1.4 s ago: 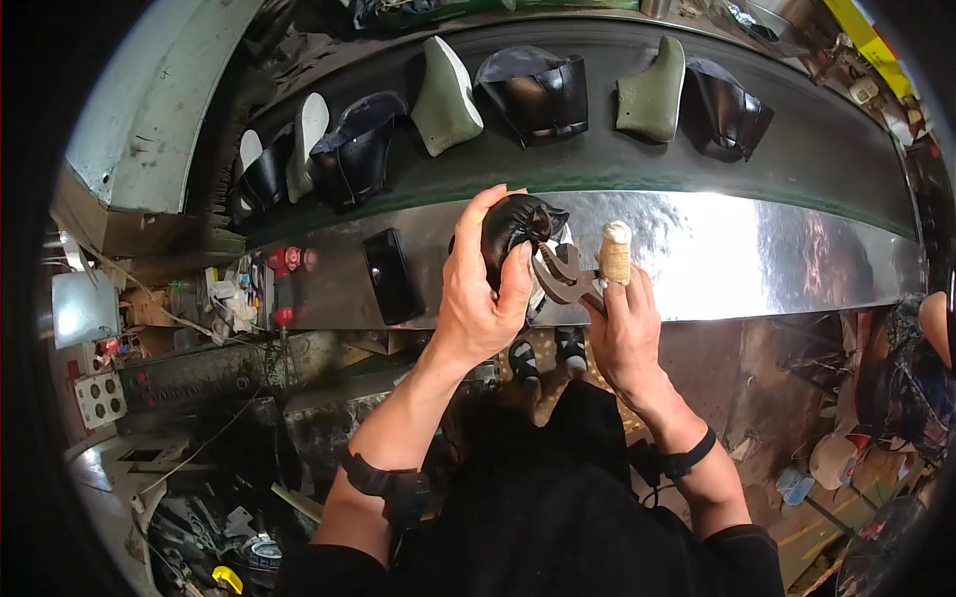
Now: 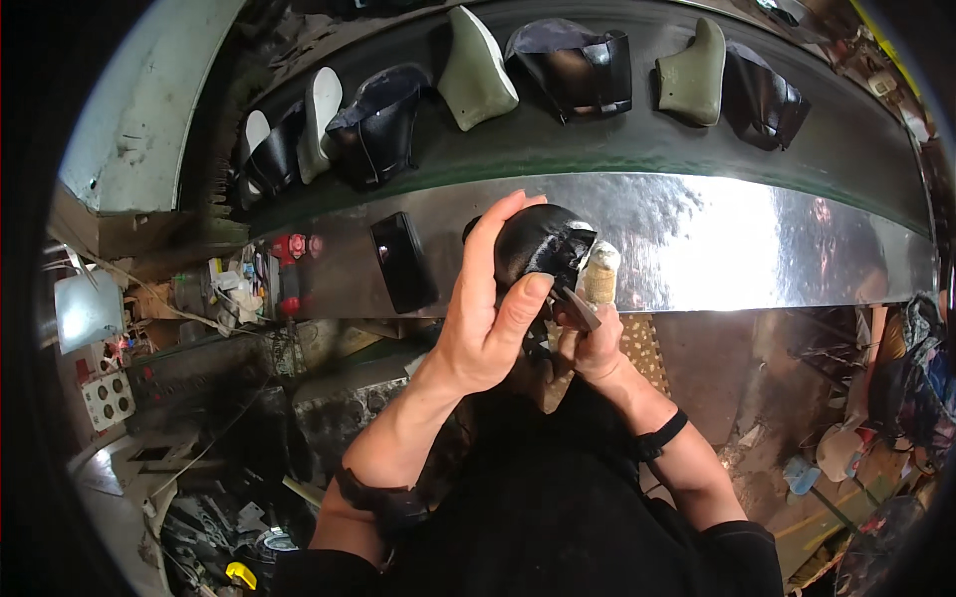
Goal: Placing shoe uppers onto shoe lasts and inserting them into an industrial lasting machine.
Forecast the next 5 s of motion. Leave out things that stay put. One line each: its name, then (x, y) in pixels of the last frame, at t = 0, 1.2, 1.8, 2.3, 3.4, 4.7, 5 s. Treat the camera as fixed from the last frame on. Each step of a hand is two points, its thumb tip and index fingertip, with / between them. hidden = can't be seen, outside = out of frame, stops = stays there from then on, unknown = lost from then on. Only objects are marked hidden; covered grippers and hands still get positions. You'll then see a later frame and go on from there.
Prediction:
black leather shoe on a last with white insole: (541, 251) (538, 270) (543, 267) (523, 280) (518, 282) (477, 330) (326, 502)
metal lasting pliers: (575, 310) (573, 310) (577, 291) (568, 288) (564, 297) (624, 265) (394, 264)
left hand: (549, 283)/(518, 194) (542, 282)/(506, 210) (544, 258)/(525, 199) (523, 281)/(482, 221) (519, 279)/(491, 228) (494, 339)/(416, 291) (311, 486)/(251, 457)
right hand: (567, 310)/(565, 297) (569, 335)/(585, 320) (607, 314)/(606, 304) (607, 305)/(600, 279) (621, 310)/(609, 287) (634, 286)/(643, 241) (431, 295)/(399, 247)

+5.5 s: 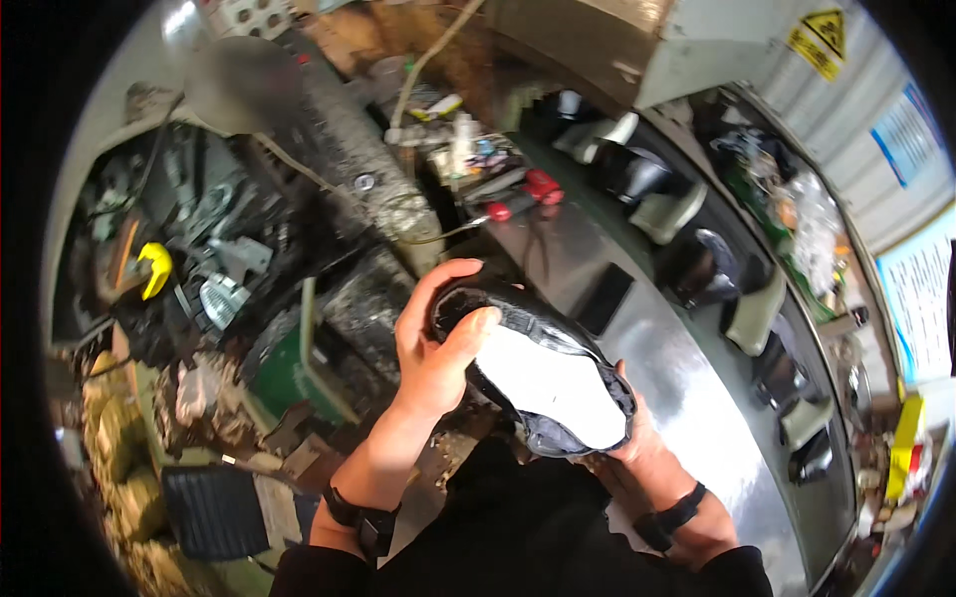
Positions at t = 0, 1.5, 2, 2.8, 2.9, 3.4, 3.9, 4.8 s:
black leather shoe on a last with white insole: (535, 370) (708, 488) (771, 551) (786, 572) stops
green plastic shoe last: (805, 419) (805, 419) (805, 419) (802, 424) (803, 421) (769, 464) (692, 430) (675, 462)
black leather shoe upper: (811, 455) (811, 455) (811, 455) (829, 443) (833, 434) (789, 480) (728, 473) (662, 414)
left hand: (491, 314)/(478, 261) (757, 432)/(751, 430) (667, 411)/(657, 397) (576, 418)/(565, 405) (579, 416)/(568, 401) (679, 435)/(677, 423) (678, 441)/(677, 429) (688, 348)/(679, 348)
right hand: (623, 361)/(568, 372) (656, 547)/(717, 532) (771, 573)/(770, 591) (782, 427)/(805, 428) (779, 429)/(805, 425) (733, 480)/(767, 480) (712, 511)/(746, 510) (646, 492)/(693, 486)

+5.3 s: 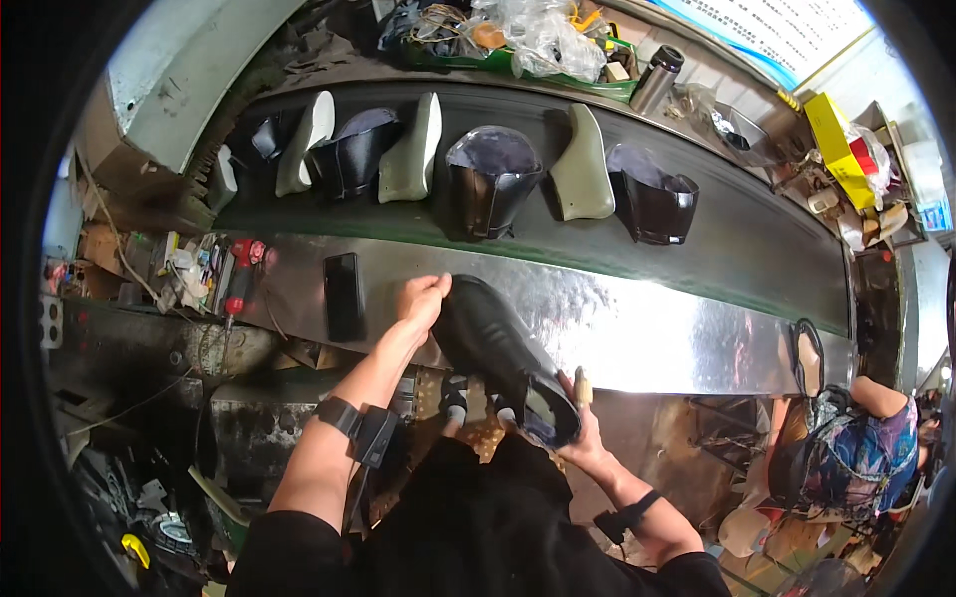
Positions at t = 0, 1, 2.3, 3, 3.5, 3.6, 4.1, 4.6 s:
green plastic shoe last: (550, 409) (485, 489) (216, 587) (214, 587) (224, 580) (222, 579) (217, 592) (222, 591)
black leather shoe upper: (500, 352) (442, 395) (196, 545) (196, 542) (203, 532) (202, 532) (201, 545) (198, 541)
left hand: (445, 275)/(445, 286) (379, 317)/(373, 310) (208, 562)/(209, 547) (208, 557)/(207, 542) (215, 546)/(215, 536) (216, 546)/(216, 536) (207, 553)/(208, 534) (209, 549)/(216, 535)
right hand: (532, 426)/(571, 367) (498, 367)/(507, 311) (196, 515)/(198, 509) (203, 515)/(202, 509) (204, 504)/(201, 492) (205, 504)/(200, 495) (201, 514)/(199, 507) (202, 506)/(200, 496)

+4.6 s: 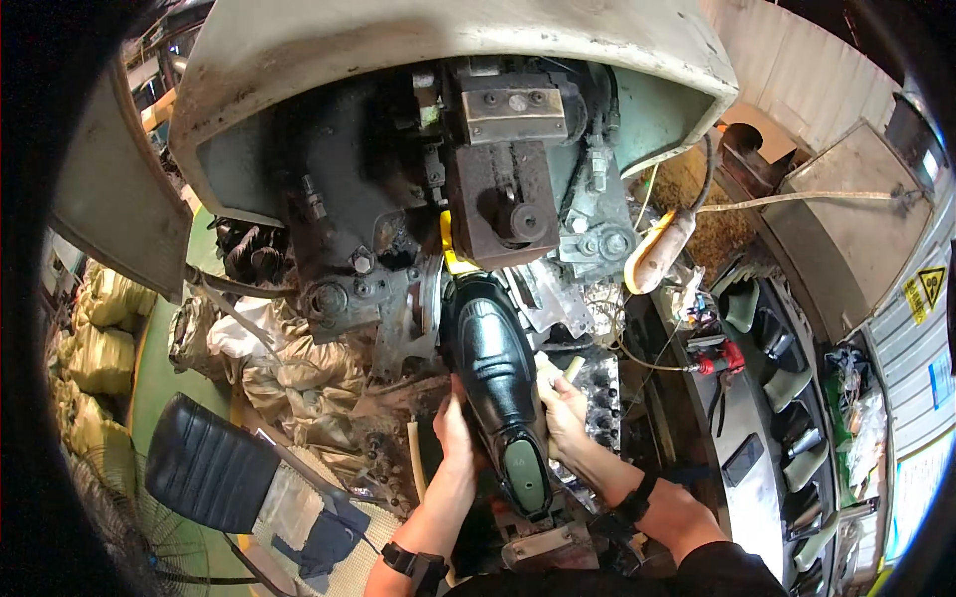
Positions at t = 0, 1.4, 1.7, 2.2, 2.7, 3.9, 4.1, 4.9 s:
green plastic shoe last: (812, 555) (812, 555) (812, 555) (812, 555) (812, 555) (806, 571) (788, 591) (756, 551)
black leather shoe upper: (808, 590) (808, 590) (808, 590) (808, 590) (808, 590) (811, 593) outside outside
left hand: (451, 376)/(472, 383) (449, 371)/(472, 374) (407, 425)/(410, 422) (414, 450)/(416, 443) (694, 487)/(693, 468) (726, 518)/(725, 510) (744, 547)/(742, 541) (757, 564)/(753, 535)
right hand: (537, 375)/(534, 363) (533, 368)/(526, 366) (590, 387)/(581, 376) (711, 503)/(710, 496) (772, 594)/outside (773, 593)/(801, 580) outside outside

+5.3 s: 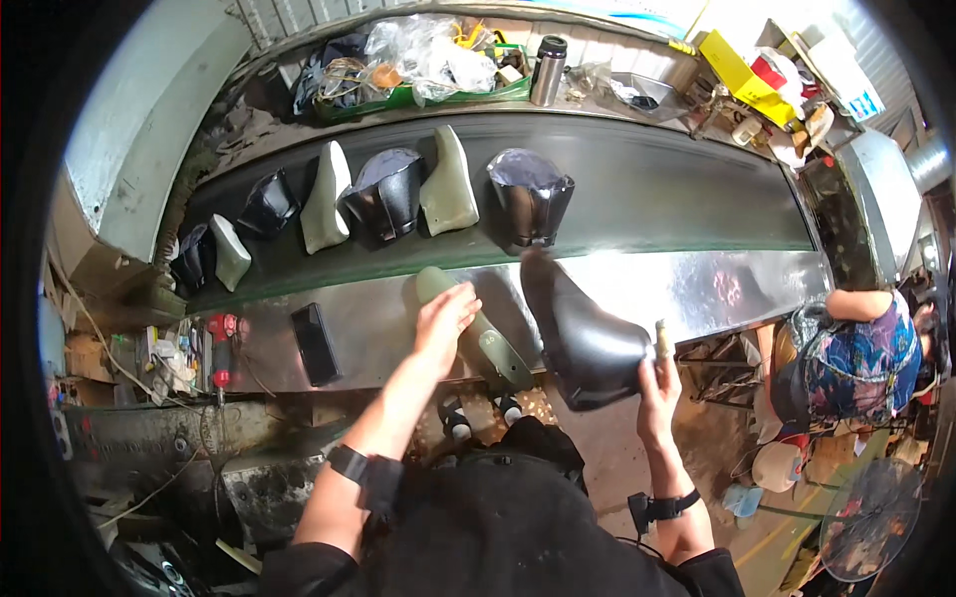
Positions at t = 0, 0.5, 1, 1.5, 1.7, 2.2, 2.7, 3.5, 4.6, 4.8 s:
green plastic shoe last: (475, 331) (509, 371) (518, 395) (535, 390) (523, 417) (429, 555) outside outside outside outside
black leather shoe upper: (586, 337) (473, 325) (468, 351) (465, 362) (440, 384) (329, 530) outside outside outside outside
left hand: (467, 289)/(469, 286) (414, 268)/(413, 274) (444, 303)/(407, 306) (420, 310)/(406, 317) (383, 345)/(367, 349) (254, 508)/(260, 493) outside outside outside outside
right hand: (642, 364)/(651, 340) (495, 404)/(555, 341) (514, 423)/(526, 357) (519, 396)/(519, 343) (503, 355)/(496, 324) (349, 477)/(322, 446) (262, 581)/(245, 566) outside/(247, 593) (241, 584)/(237, 574) (240, 579)/(234, 568)

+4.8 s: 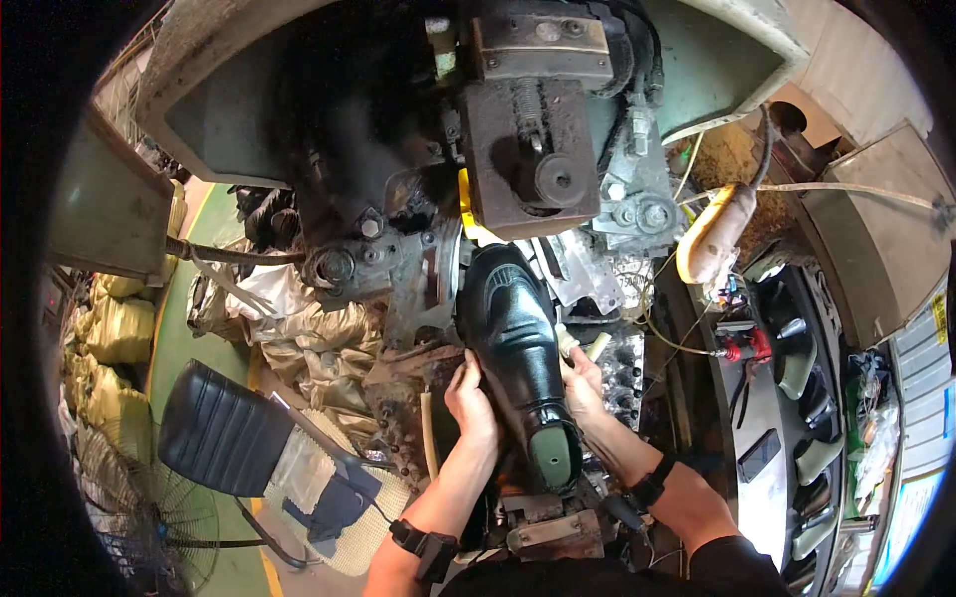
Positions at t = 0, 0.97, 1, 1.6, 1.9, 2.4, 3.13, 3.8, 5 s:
black leather shoe upper: hidden hidden hidden hidden hidden hidden outside (766, 569) outside
green plastic shoe last: (550, 454) (553, 463) (552, 463) (552, 464) (554, 463) (566, 467) (566, 467) hidden hidden
black leather shoe upper: (517, 349) (520, 356) (521, 359) (522, 359) (521, 360) (542, 387) (542, 387) hidden hidden
green plastic shoe last: (821, 516) (821, 516) (821, 516) (821, 516) (821, 516) (821, 516) (821, 516) (821, 516) (827, 555)
black leather shoe upper: (803, 554) (803, 554) (803, 554) (803, 554) (803, 554) (803, 554) (803, 554) (803, 554) (831, 576)
left hand: (467, 352)/(486, 355) (386, 401)/(381, 393) (382, 406)/(378, 400) (398, 449)/(402, 455) (519, 448)/(521, 431) (518, 487)/(524, 454) (402, 450)/(441, 433) (747, 509)/(734, 509) (695, 516)/(687, 511)
right hand: (550, 353)/(550, 334) (582, 384)/(578, 364) (575, 390)/(570, 367) (575, 388)/(562, 367) (577, 385)/(573, 361) (638, 413)/(638, 384) outside/(627, 579) (766, 583)/(765, 574) (781, 562)/(803, 563)

